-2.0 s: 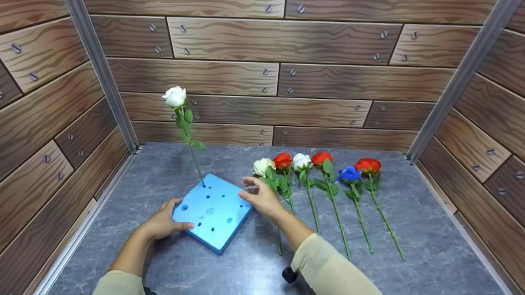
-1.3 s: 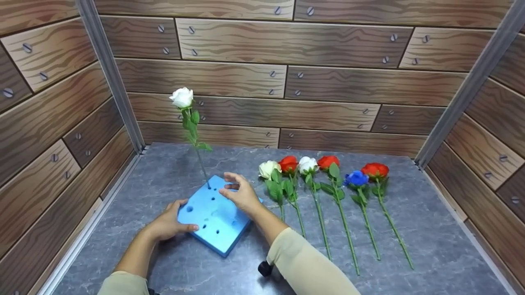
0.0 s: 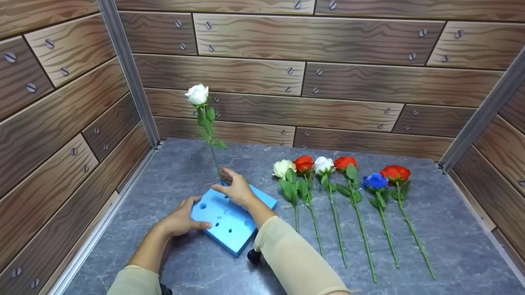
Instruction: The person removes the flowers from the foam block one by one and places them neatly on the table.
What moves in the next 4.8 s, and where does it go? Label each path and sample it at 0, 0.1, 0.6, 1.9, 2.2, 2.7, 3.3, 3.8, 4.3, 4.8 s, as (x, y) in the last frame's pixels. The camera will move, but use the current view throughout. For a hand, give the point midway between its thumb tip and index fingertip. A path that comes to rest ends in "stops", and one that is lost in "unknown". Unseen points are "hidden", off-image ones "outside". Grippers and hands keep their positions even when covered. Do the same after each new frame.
white rose with long leafy stem: (211, 141) (211, 141) (215, 141) (223, 144) (227, 142) (243, 135) (252, 136) (256, 141) (266, 147) (275, 152)
right hand: (226, 180) (226, 180) (229, 179) (231, 181) (233, 178) (239, 172) (245, 172) (253, 180) (264, 187) (273, 195)

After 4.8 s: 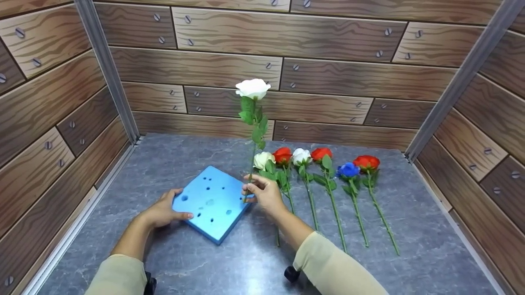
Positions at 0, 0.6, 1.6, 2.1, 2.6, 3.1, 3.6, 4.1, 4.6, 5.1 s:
white rose with long leafy stem: (254, 143) (263, 149) (287, 163) (301, 167) (321, 169) (350, 170) (365, 175) (380, 181) (403, 188) (416, 196)
right hand: (253, 184) (261, 190) (288, 201) (302, 205) (323, 208) (350, 208) (365, 212) (380, 216) (401, 220) (415, 227)

